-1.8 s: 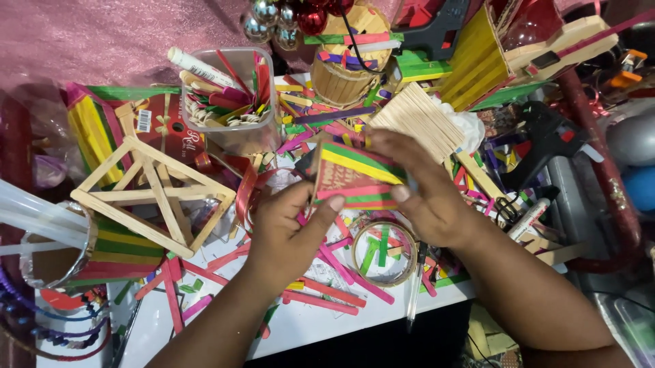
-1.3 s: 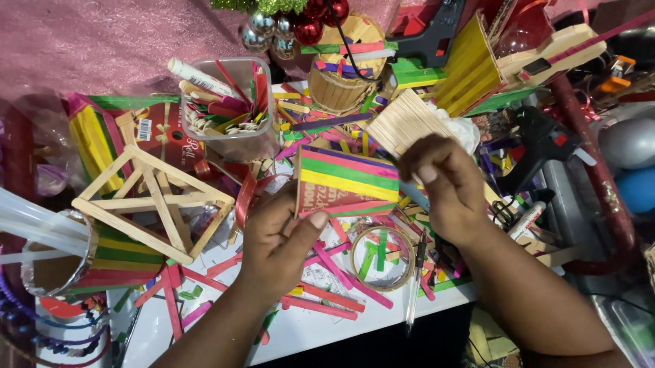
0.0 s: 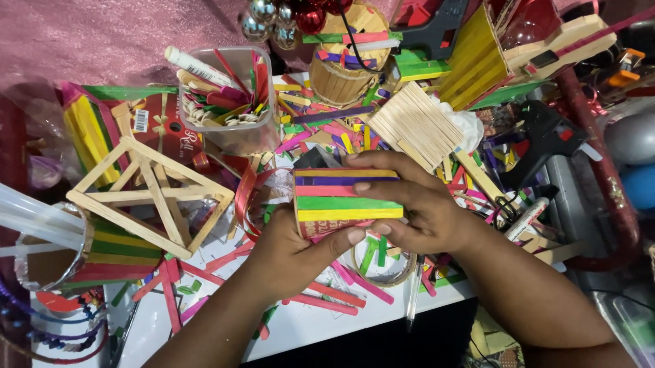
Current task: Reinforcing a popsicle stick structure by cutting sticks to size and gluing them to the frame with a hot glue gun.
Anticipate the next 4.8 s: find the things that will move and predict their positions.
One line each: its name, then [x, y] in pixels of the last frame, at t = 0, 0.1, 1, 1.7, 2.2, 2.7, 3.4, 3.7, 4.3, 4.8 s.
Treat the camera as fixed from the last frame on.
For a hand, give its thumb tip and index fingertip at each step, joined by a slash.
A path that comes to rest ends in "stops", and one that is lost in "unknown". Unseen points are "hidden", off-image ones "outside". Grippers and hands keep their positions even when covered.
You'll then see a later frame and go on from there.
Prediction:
paper cup covered with colored popsicle sticks: [346, 199] [345, 199] [347, 203] [330, 191] [339, 195] [324, 182] [321, 186] [307, 193] [295, 188] [253, 208]
left hand: [356, 235]/[366, 210] [355, 231]/[367, 206] [361, 242]/[368, 211] [353, 223]/[345, 198] [354, 224]/[350, 203] [308, 193]/[278, 164] [276, 176]/[279, 169] [256, 174]/[261, 167] [239, 177]/[256, 171] [170, 196]/[201, 188]
right hand: [374, 227]/[356, 187] [374, 225]/[355, 189] [379, 224]/[373, 173] [408, 180]/[406, 177] [377, 213]/[376, 159] [378, 214]/[372, 174] [404, 168]/[416, 189] [407, 155]/[407, 158] [376, 191]/[370, 179] [363, 169]/[370, 167]

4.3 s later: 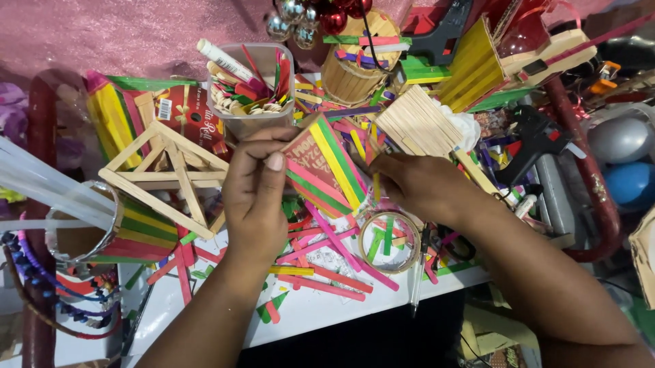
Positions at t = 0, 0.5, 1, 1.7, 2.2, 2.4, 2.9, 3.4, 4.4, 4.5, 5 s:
paper cup covered with colored popsicle sticks: [322, 169] [283, 186] [316, 181] [348, 193] [355, 197] [355, 197] [347, 193] [337, 183] [346, 173] [346, 175] [343, 189]
plain wooden popsicle stick: hidden hidden hidden hidden hidden hidden [278, 95] [301, 174] [320, 173] [330, 178] [320, 184]
large scissors with black handles: [450, 233] [450, 233] [450, 233] [450, 233] [450, 233] [450, 233] [450, 233] [450, 233] [450, 233] [450, 233] [444, 203]
left hand: [273, 156]/[286, 152] [209, 170]/[234, 166] [254, 174]/[278, 175] [324, 176]/[339, 166] [344, 196]/[355, 189] [351, 201]/[357, 190] [343, 191]/[349, 169] [319, 201]/[333, 164] [327, 172]/[337, 176] [333, 173]/[335, 187] [324, 177]/[326, 194]
right hand: [385, 182]/[379, 172] [373, 163]/[379, 161] [368, 125]/[373, 124] [265, 70]/[270, 71] [272, 55]/[277, 63] [286, 59]/[278, 69] [295, 74]/[294, 83] [396, 155]/[401, 154] [467, 218]/[458, 185] [463, 220]/[457, 184] [462, 228]/[453, 193]

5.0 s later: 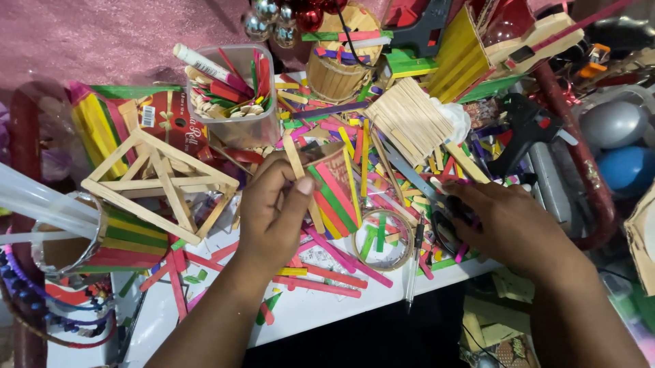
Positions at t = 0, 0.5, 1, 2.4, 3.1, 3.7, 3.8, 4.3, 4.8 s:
paper cup covered with colored popsicle sticks: [330, 189] [319, 197] [296, 203] [331, 160] stops
plain wooden popsicle stick: [303, 185] [277, 187] [250, 187] [316, 178] [260, 171] [277, 174] [282, 175] [303, 175] [288, 178]
large scissors with black handles: [435, 198] [433, 198] [426, 193] [392, 106] [380, 181] [376, 192] [370, 185] [369, 168] [372, 162]
left hand: [306, 178]/[310, 195] [275, 182]/[291, 187] [247, 179]/[264, 189] [319, 170]/[326, 188] [251, 167]/[251, 156] [270, 174]/[267, 171] [273, 177]/[267, 178] [292, 182]/[286, 189] [280, 177]/[270, 175]
right hand: [455, 223]/[445, 188] [450, 233]/[444, 191] [456, 227]/[439, 187] [395, 149]/[382, 115] [423, 241]/[389, 180] [396, 244]/[375, 184] [389, 240]/[372, 181] [387, 234]/[374, 176] [386, 226]/[379, 178]

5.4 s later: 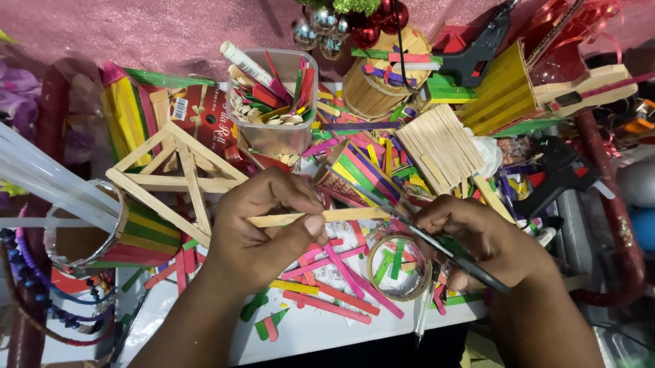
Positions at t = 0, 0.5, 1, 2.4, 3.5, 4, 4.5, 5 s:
plain wooden popsicle stick: [318, 217] [317, 212] [307, 187] [306, 179] [299, 212] [298, 221] stops
large scissors with black handles: [425, 236] [421, 234] [404, 223] [396, 225] [403, 259] [404, 260] [402, 257] [400, 255]
left hand: [318, 218]/[308, 217] [319, 215]/[307, 209] [320, 189]/[345, 206] [341, 210]/[345, 197] [334, 239]/[337, 212] [340, 250]/[335, 219] [338, 248]/[328, 217] [339, 248]/[328, 219]
right hand: [457, 286]/[419, 226] [448, 285]/[419, 224] [428, 277]/[410, 216] [410, 279]/[402, 215] [438, 310]/[403, 249] [440, 312]/[405, 250] [434, 309]/[403, 246] [434, 307]/[405, 246]

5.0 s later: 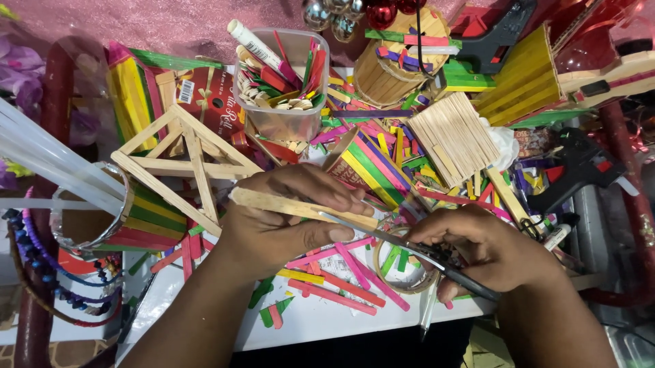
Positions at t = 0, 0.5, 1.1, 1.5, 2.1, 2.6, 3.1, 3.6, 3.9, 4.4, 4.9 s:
plain wooden popsicle stick: [305, 210] [308, 185] [301, 184] [298, 182] [329, 180] [354, 181] [350, 182] [354, 183] [356, 176] [360, 173] [353, 172]
large scissors with black handles: [409, 247] [402, 225] [399, 225] [397, 219] [478, 187] [460, 167] stops
left hand: [349, 238]/[338, 207] [293, 182]/[281, 156] [283, 182]/[288, 181] [284, 179]/[285, 185] [321, 179]/[298, 178] [346, 175]/[324, 150] [348, 177]/[326, 155] [354, 177]/[340, 170] [356, 170]/[340, 163] [352, 164]/[339, 163] [343, 164]/[334, 162]
right hand: [442, 300]/[414, 238] [428, 283]/[409, 222] [428, 276]/[409, 222] [424, 276]/[413, 220] [487, 207]/[491, 177] [475, 194]/[474, 173] [377, 221]/[388, 206] [389, 209]/[390, 202] [389, 206]/[388, 197] [406, 199]/[402, 182] [402, 192]/[401, 181]

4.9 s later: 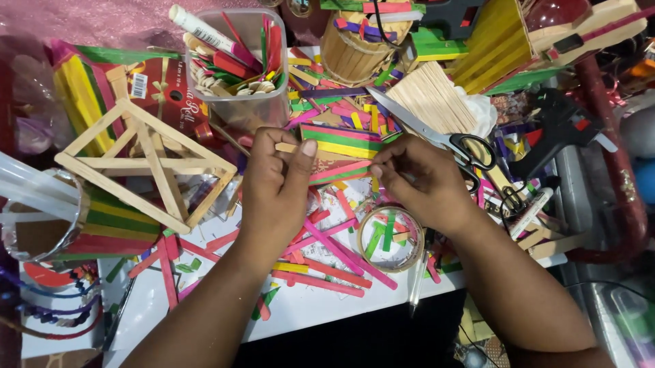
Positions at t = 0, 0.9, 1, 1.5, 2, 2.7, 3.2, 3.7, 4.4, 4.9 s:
paper cup covered with colored popsicle sticks: [339, 154] [334, 154] [335, 155] [334, 152] [337, 144] [338, 141] [338, 141] [334, 147] [344, 163] [344, 166]
plain wooden popsicle stick: [323, 154] [327, 162] [327, 163] [326, 159] [326, 163] [331, 186] [357, 174] [338, 147] [345, 168] [344, 165]
left hand: [309, 146]/[302, 145] [314, 155]/[296, 155] [315, 161]/[296, 159] [314, 154]/[295, 155] [312, 154]/[294, 163] [321, 182]/[295, 183] [335, 180]/[331, 166] [304, 164]/[298, 119] [316, 172]/[315, 127] [320, 174]/[309, 118]
right hand: [378, 170]/[375, 159] [379, 170]/[376, 161] [378, 170]/[375, 160] [376, 170]/[374, 161] [376, 169]/[372, 159] [374, 188]/[372, 159] [409, 183]/[399, 174] [385, 155]/[377, 153] [392, 174]/[384, 177] [394, 176]/[383, 181]

